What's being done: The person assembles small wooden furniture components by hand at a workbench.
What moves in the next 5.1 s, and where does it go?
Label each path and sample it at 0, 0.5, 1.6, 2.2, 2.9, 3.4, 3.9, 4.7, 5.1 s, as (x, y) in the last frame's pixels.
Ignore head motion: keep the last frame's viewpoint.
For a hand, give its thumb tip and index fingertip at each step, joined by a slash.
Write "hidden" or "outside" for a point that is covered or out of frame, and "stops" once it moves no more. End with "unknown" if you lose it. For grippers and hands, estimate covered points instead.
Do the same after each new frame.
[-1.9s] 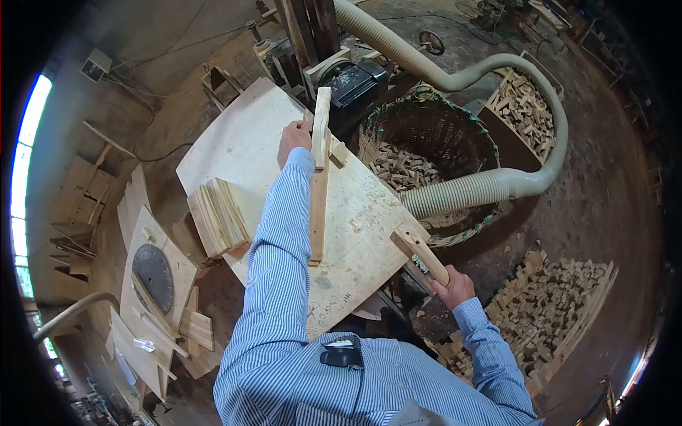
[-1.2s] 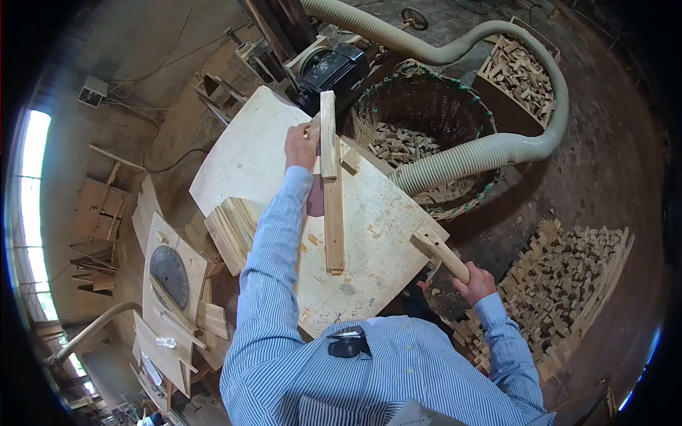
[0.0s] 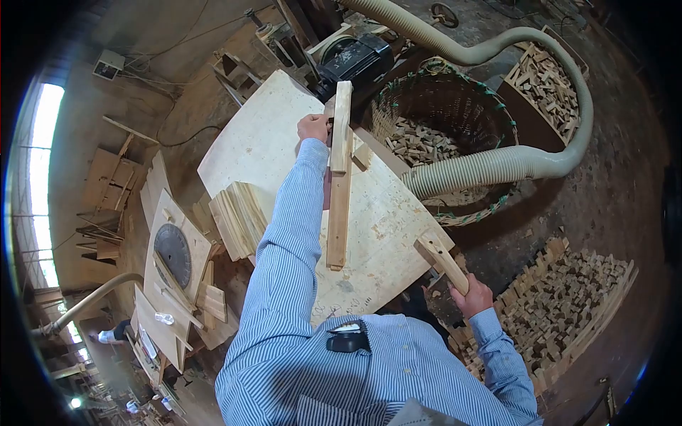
sliding plywood saw table with wooden fence and handle: (323, 197) (292, 167) (285, 183) (331, 237) (474, 354) (474, 354) (474, 354) (277, 295) (262, 252)
small wooden piece: (329, 111) (313, 96) (318, 102) (322, 125) (484, 272) hidden hidden hidden hidden
left hand: (325, 116)/(326, 117) (308, 101)/(309, 102) (316, 104)/(316, 107) (323, 127)/(321, 119) (464, 301)/(473, 280) unknown
right hand: (452, 288)/(465, 283) (433, 264)/(448, 259) (442, 273)/(455, 264) (454, 291)/(468, 285) (487, 277)/(486, 271) (508, 249)/(512, 228) (460, 308)/(473, 279) (447, 286)/(461, 264) (447, 283)/(459, 265)

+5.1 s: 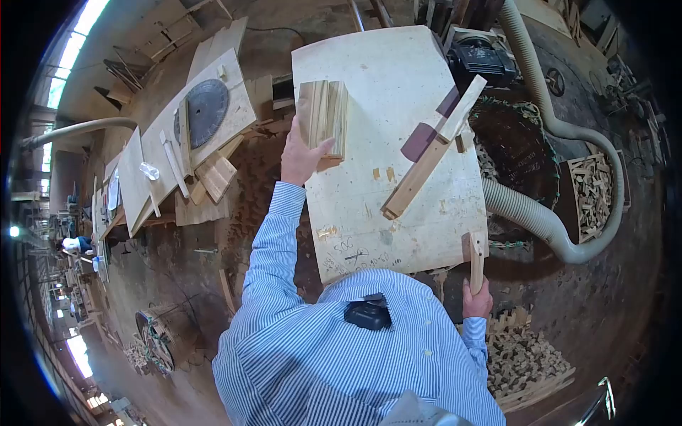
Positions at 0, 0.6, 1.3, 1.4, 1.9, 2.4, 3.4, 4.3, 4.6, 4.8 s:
sliding plywood saw table with wooden fence and handle: (392, 158) (387, 148) (405, 132) (405, 130) (415, 129) (498, 185) (453, 103) (434, 124) (469, 171) (499, 207)
brown wooden slat: (306, 112) (305, 104) (439, 99) (445, 99) (451, 101) (452, 103) (442, 71) (446, 78) (454, 90) (456, 96)
left hand: (330, 140)/(295, 116) (303, 126)/(292, 112) (429, 109)/(427, 100) (436, 105)/(434, 97) (441, 109)/(440, 102) (442, 109)/(438, 101) (435, 76)/(430, 71) (439, 85)/(435, 83) (445, 103)/(443, 90) (445, 112)/(443, 96)
right hand: (466, 282)/(481, 273) (468, 282)/(480, 277) (467, 287)/(481, 280) (467, 287)/(481, 280) (467, 287)/(481, 281) (465, 286)/(476, 282) (466, 249)/(476, 248) (468, 255)/(479, 253) (468, 273)/(478, 271) (468, 284)/(478, 282)

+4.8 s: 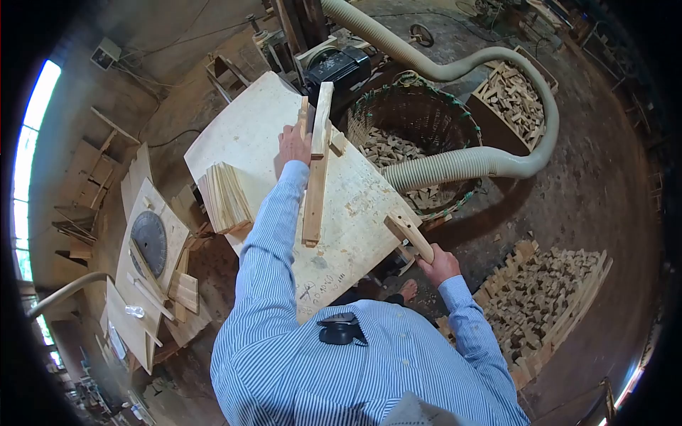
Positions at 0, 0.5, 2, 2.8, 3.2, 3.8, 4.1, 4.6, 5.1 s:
sliding plywood saw table with wooden fence and handle: (295, 186) (303, 193) (285, 170) (274, 157) (282, 168) (296, 183) (297, 184) (294, 182) (292, 178)
brown wooden slat: (303, 117) (312, 124) (300, 108) (286, 97) (294, 106) (303, 120) (308, 121) (311, 115) (307, 110)
left hand: (307, 135)/(298, 124) (314, 143)/(305, 139) (298, 113)/(295, 114) (285, 101)/(283, 102) (292, 111)/(290, 111) (296, 128)/(291, 122) (305, 131)/(303, 132) (307, 122)/(305, 124) (303, 116)/(302, 118)
right hand: (419, 260)/(430, 252) (426, 269)/(437, 261) (406, 243)/(418, 237) (389, 221)/(402, 217) (402, 236)/(414, 228) (415, 256)/(428, 251) (417, 257)/(429, 252) (418, 261)/(429, 253) (414, 254)/(426, 249)

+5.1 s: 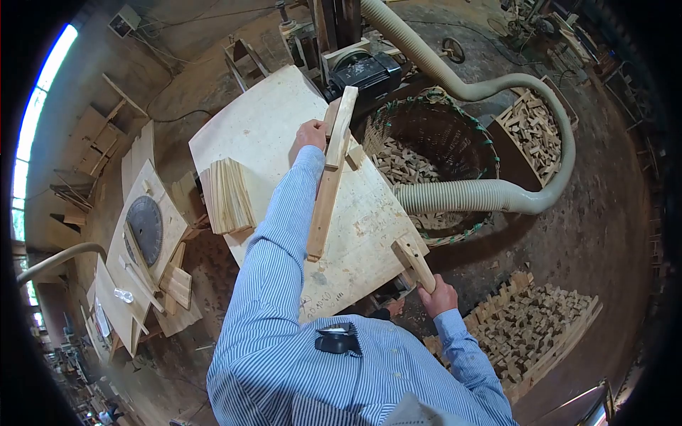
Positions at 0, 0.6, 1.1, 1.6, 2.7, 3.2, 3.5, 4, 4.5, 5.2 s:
sliding plywood saw table with wooden fence and handle: (305, 191) (290, 168) (289, 162) (296, 179) (314, 203) (315, 198) (310, 193) (295, 168) (289, 162) (303, 190)
brown wooden slat: (330, 118) (317, 100) (313, 96) (321, 109) (335, 125) (336, 117) (331, 113) (318, 94) (315, 95) (326, 111)
left hand: (325, 123)/(323, 125) (313, 103)/(312, 106) (310, 96)/(308, 98) (319, 112)/(316, 111) (329, 134)/(327, 136) (329, 124)/(327, 126) (325, 118)/(323, 120) (312, 99)/(310, 101) (311, 94)/(308, 95) (323, 114)/(317, 112)
right hand: (420, 287)/(432, 284) (407, 260)/(420, 257) (400, 250)/(415, 245) (412, 271)/(425, 265) (425, 299)/(438, 292) (425, 297)/(437, 290) (420, 288)/(433, 282) (404, 260)/(418, 257) (403, 253)/(415, 250) (420, 283)/(431, 278)

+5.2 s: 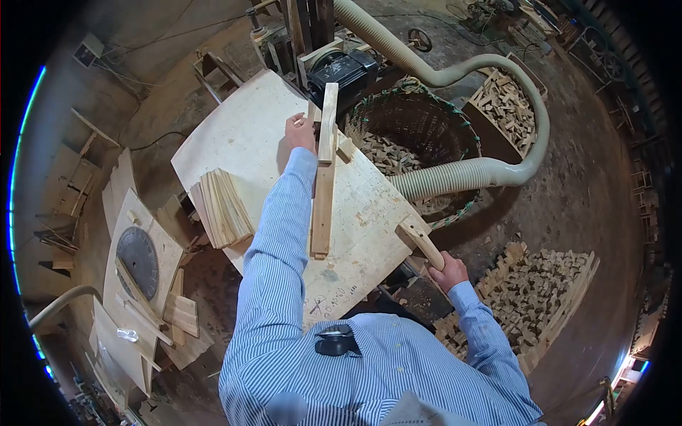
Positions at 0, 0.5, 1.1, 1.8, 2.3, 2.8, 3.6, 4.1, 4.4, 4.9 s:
sliding plywood saw table with wooden fence and handle: (302, 194) (330, 209) (348, 220) (331, 215) (289, 214) (288, 202) (305, 190) (328, 187) (336, 185) (338, 186)
brown wooden slat: (311, 113) (400, 219) (544, 150) hidden hidden hidden hidden hidden hidden hidden
pale wooden slat: hidden hidden hidden hidden (210, 208) (254, 174) (312, 134) stops
left hand: (309, 116)/(302, 115) (395, 227)/(393, 211) (418, 267)/(414, 252) (362, 244)/(356, 233) (223, 226)/(207, 226) (255, 189)/(254, 189) (313, 149)/(304, 141) (311, 150)/(304, 141) (308, 156)/(300, 148) (305, 153)/(296, 147)
right hand: (429, 267)/(438, 260) (445, 274)/(455, 256) (536, 180)/(528, 179) (424, 262)/(430, 247) (421, 255)/(428, 243) (421, 254)/(428, 242) (422, 254)/(430, 243) (423, 255)/(432, 248) stops

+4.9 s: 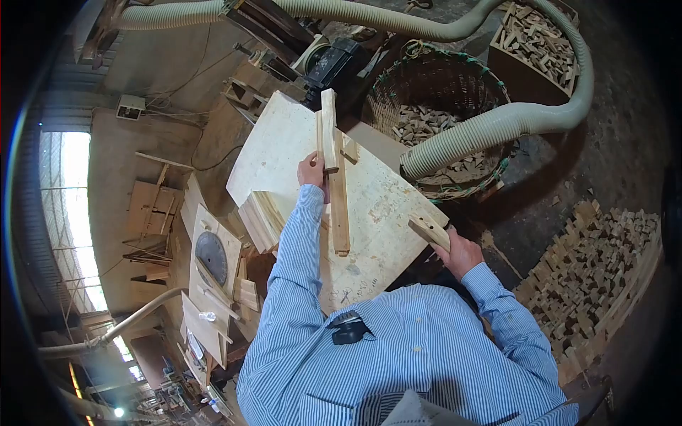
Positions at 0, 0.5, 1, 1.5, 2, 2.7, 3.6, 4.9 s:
sliding plywood saw table with wooden fence and handle: (324, 198) (321, 195) (317, 208) (315, 221) (311, 220) (308, 209) (311, 200) (318, 218)
left hand: (321, 157)/(313, 153) (320, 145)/(317, 143) (316, 142)/(312, 140) (313, 142)/(311, 141) (318, 141)/(315, 138) (317, 158)/(309, 149) (319, 144)/(315, 141) (318, 141)/(313, 141)

